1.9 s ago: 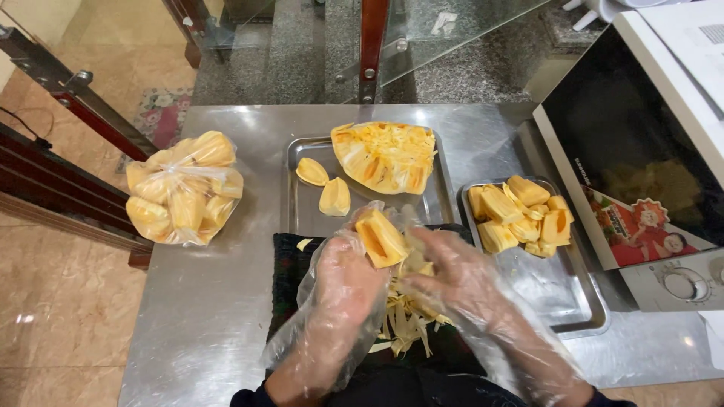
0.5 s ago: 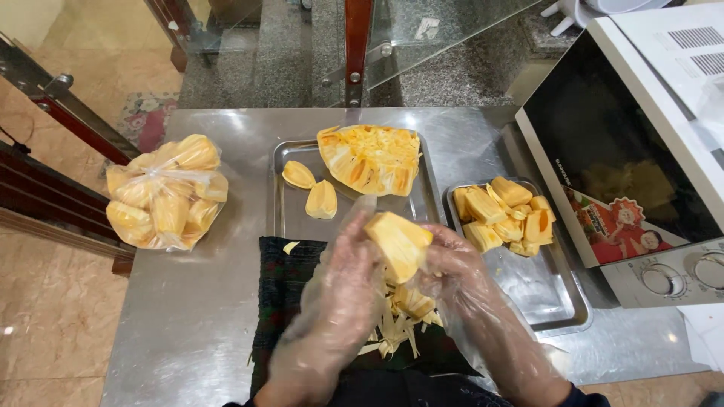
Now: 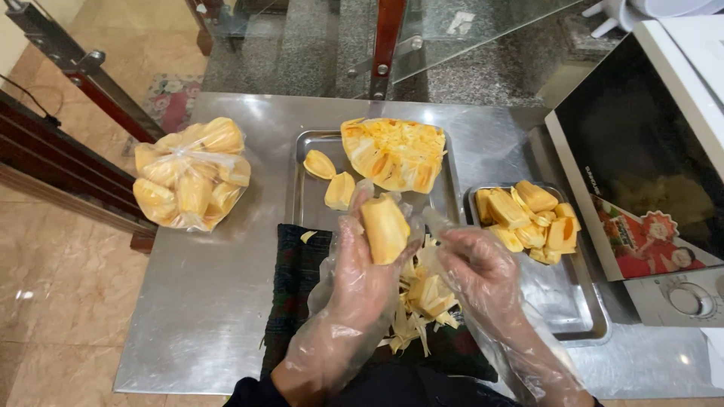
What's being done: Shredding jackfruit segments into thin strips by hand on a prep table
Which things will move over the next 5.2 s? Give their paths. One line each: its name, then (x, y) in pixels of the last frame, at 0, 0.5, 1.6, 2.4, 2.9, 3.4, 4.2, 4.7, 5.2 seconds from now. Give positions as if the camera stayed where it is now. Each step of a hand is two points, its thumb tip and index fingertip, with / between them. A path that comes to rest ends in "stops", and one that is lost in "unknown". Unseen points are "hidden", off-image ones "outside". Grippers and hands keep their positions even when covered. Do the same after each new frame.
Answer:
yellow jackfruit pod: (385, 230) (397, 239) (401, 256) (396, 256) (400, 249) (414, 265) (422, 270) (387, 249) (381, 245)
left hand: (338, 214)/(371, 193) (383, 248)/(377, 203) (395, 253)/(396, 214) (406, 266)/(396, 224) (415, 273)/(395, 219) (428, 285)/(412, 230) (432, 285)/(427, 241) (401, 264)/(382, 214) (395, 266)/(380, 214)
right hand: (434, 252)/(442, 230) (414, 254)/(415, 250) (412, 271)/(414, 275) (416, 268)/(421, 271) (450, 254)/(459, 250) (434, 276)/(435, 263) (441, 279)/(442, 271) (464, 275)/(460, 265) (492, 262)/(480, 250)

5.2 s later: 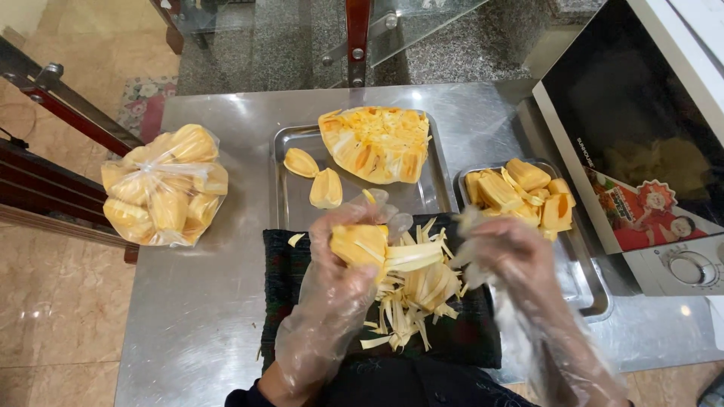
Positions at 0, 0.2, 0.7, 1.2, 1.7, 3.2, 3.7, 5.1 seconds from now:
yellow jackfruit pod: (360, 248) (384, 258) (404, 270) (408, 276) (409, 266) (381, 258) (371, 236) (375, 244)
left hand: (377, 268)/(356, 214) (402, 269)/(388, 228) (413, 287)/(410, 241) (406, 291)/(418, 241) (416, 279)/(406, 233) (400, 273)/(383, 231) (355, 236)/(374, 203) (367, 241)/(363, 205)
right hand: (480, 252)/(469, 238) (455, 259)/(451, 259) (428, 287)/(422, 266) (430, 288)/(424, 274) (429, 269)/(431, 263) (412, 277)/(407, 275) (403, 267)/(398, 263) (403, 252)/(406, 248)

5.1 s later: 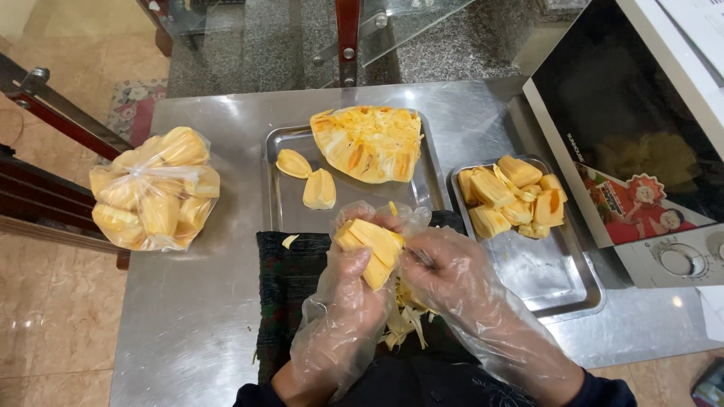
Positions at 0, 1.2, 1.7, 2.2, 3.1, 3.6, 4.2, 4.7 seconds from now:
yellow jackfruit pod: (371, 249) (368, 254) (372, 260) (339, 242) (406, 246) (534, 222) (539, 195) (527, 190)
left hand: (364, 247)/(359, 210) (371, 269)/(372, 221) (371, 274)/(372, 228) (313, 225)/(344, 200) (387, 251)/(398, 203) (312, 235)/(304, 177) (321, 237)/(315, 191) (313, 239)/(276, 191)
right hand: (400, 257)/(402, 252) (417, 272)/(420, 275) (405, 267)/(412, 270) (418, 280)/(416, 268) (400, 292)/(399, 231) (529, 250)/(535, 218) (517, 193)/(542, 187) (509, 239)/(516, 206)

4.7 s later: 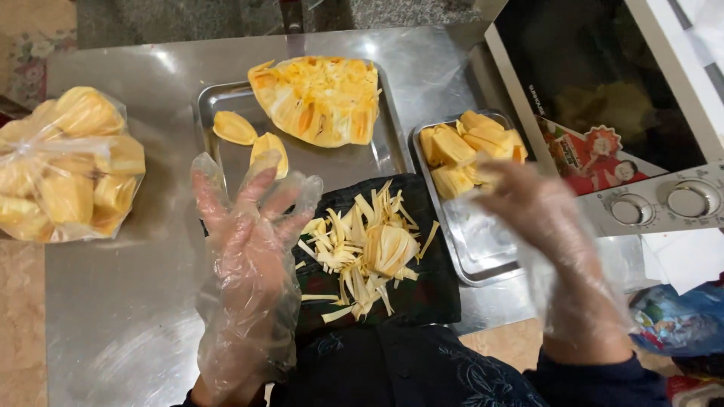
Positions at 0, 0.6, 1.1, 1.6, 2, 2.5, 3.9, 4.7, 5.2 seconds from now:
jackfruit pod with pale fibres: (389, 249) (380, 244) (396, 230) (363, 240) (364, 230) (368, 234) (375, 265) (367, 253) (380, 242)
left hand: (253, 218)/(203, 162) (251, 229)/(216, 182) (291, 242)/(290, 210) (356, 252)/(335, 209) (346, 235)/(328, 208) (363, 241)/(344, 211) (361, 291)/(367, 228) (343, 224)/(362, 229) (334, 259)/(344, 280)
right hand: (471, 200)/(478, 165) (370, 280)/(387, 210) (410, 269)/(402, 185) (383, 286)/(384, 196) (378, 243)/(383, 183) (375, 245)/(372, 200) (389, 293)/(368, 213) (380, 310)/(352, 230) (394, 254)/(379, 220)

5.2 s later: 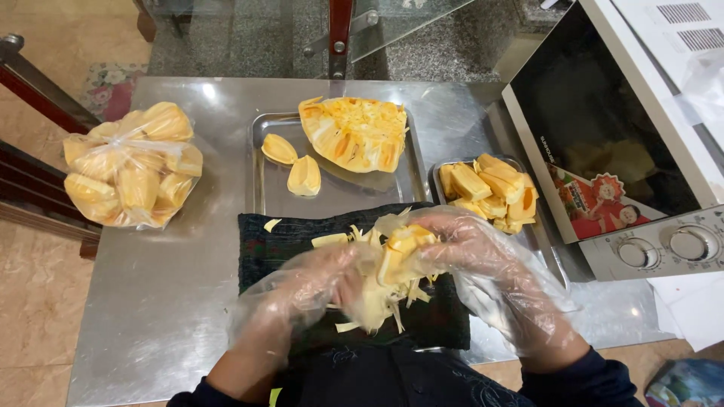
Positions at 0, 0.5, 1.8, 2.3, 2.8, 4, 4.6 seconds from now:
jackfruit pod with pale fibres: (402, 251) (392, 260) (311, 229) (337, 240) (360, 266) (359, 240) (358, 221)
fibrous jackfruit piece: hidden hidden (409, 254) (382, 280) (405, 312) stops
left hand: (359, 258)/(365, 282) (399, 289)/(385, 261) (309, 235)/(315, 203) (318, 232)/(346, 210) (342, 267)/(373, 238) (348, 247)/(339, 193) (354, 226)/(360, 207)
right hand: (417, 249)/(404, 226) (409, 271)/(397, 238) (406, 267)/(417, 237) (387, 293)/(396, 219) (374, 246)/(370, 216) (377, 264)/(378, 236) (388, 262)/(386, 219)

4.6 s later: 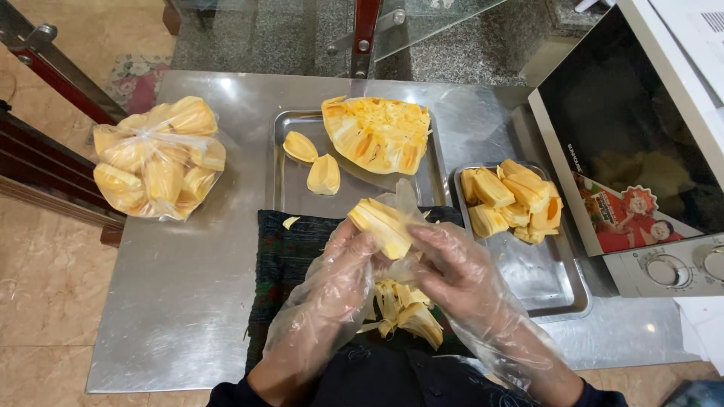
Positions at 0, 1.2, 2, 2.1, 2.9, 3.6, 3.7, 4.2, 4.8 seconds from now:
jackfruit pod with pale fibres: (380, 227) (397, 243) (408, 254) (406, 253) (412, 258) (410, 258) (411, 259) (411, 257) (405, 252)
left hand: (377, 233)/(382, 212) (405, 267)/(393, 220) (423, 282)/(413, 213) (417, 277)/(408, 213) (416, 280)/(413, 221) (414, 279)/(406, 220) (414, 279)/(409, 221) (418, 276)/(401, 224) (417, 274)/(398, 223)
right hand: (410, 272)/(410, 228) (420, 255)/(416, 234) (432, 240)/(423, 235) (433, 257)/(430, 255) (428, 271)/(428, 254) (426, 271)/(425, 250) (426, 269)/(426, 252) (434, 255)/(431, 253) (449, 258)/(448, 262)

